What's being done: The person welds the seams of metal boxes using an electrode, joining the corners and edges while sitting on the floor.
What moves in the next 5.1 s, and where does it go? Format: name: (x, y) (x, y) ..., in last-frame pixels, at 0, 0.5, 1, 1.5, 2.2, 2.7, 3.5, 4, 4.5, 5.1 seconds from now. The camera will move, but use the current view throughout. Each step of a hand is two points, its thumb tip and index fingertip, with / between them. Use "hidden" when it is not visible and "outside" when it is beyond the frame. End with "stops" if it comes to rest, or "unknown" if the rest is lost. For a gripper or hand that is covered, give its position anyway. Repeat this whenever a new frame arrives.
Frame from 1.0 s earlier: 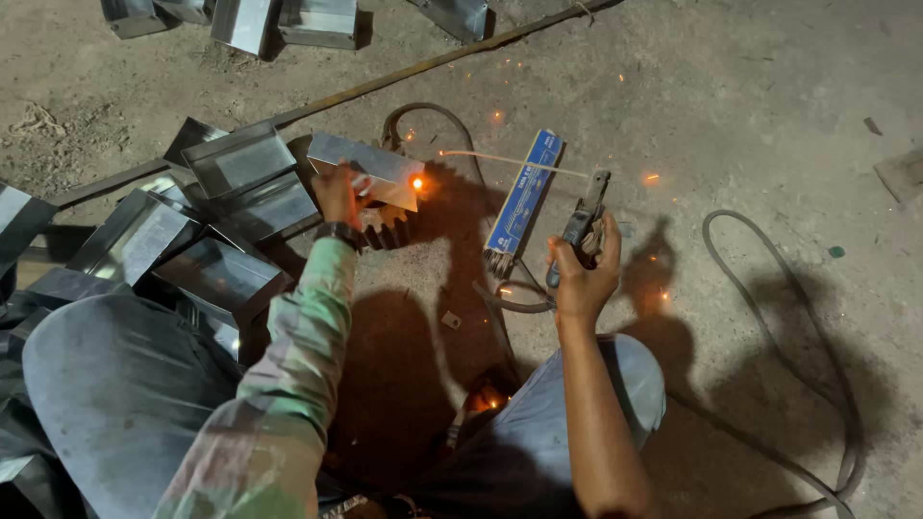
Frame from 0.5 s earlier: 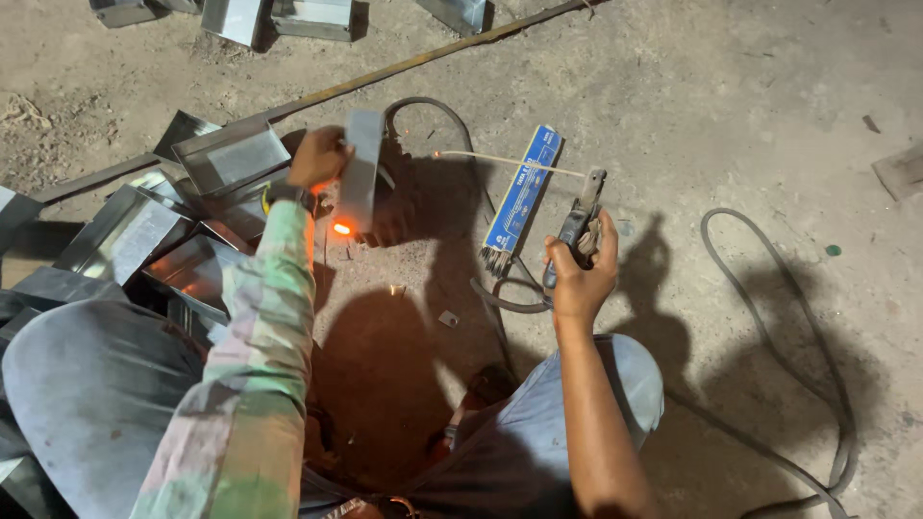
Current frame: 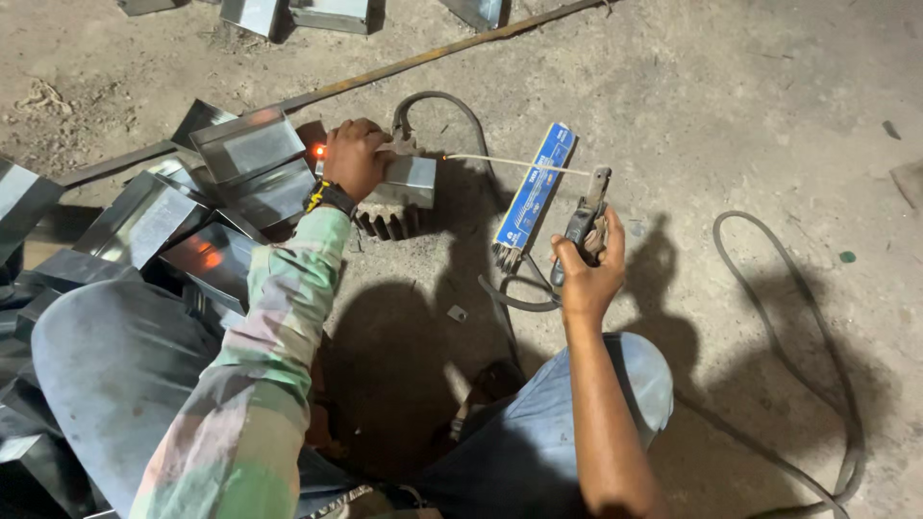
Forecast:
galvanized sheet-metal box: (381, 173) (378, 178) (378, 178) (378, 178) (377, 186) (370, 200) (367, 163) stops
electrode holder with welding rod: (584, 221) (575, 221) (575, 223) (573, 225) (591, 224) (578, 218) (562, 219) (557, 214) stops
left hand: (387, 155)/(387, 146) (299, 165)/(299, 160) (300, 169)/(300, 172) (310, 169)/(309, 181) (375, 203)/(375, 174) (368, 172)/(375, 190) (344, 151)/(345, 166) (299, 195)/(290, 192) (297, 191)/(287, 197) (295, 191)/(285, 200)
right hand: (557, 238)/(600, 205) (552, 240)/(596, 205) (550, 245)/(591, 210) (546, 246)/(590, 210) (562, 238)/(603, 205) (552, 235)/(595, 202) (538, 237)/(586, 202) (535, 237)/(581, 197) (537, 239)/(578, 201) (532, 236)/(568, 194)

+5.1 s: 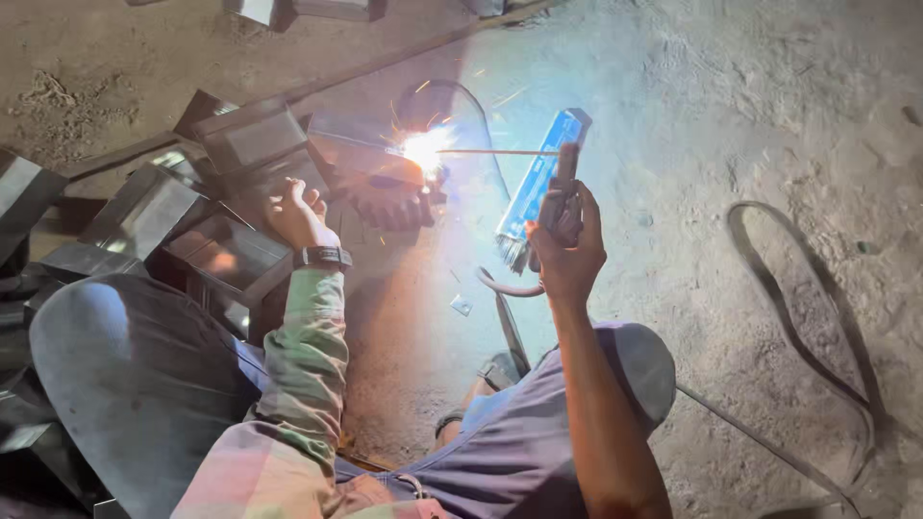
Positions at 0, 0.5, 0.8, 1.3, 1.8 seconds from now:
galvanized sheet-metal box: (365, 148) (365, 151) (370, 145) (372, 171) (365, 170)
electrode holder with welding rod: (558, 202) (578, 205) (587, 210) (572, 209) (560, 202)
left hand: (297, 182)/(287, 190) (343, 143)/(325, 140) (363, 122)/(352, 115) (393, 145)/(388, 135) (291, 161)/(288, 159)
right hand: (535, 228)/(572, 185) (547, 224)/(597, 191) (558, 226)/(605, 193) (548, 224)/(593, 192) (534, 224)/(582, 187)

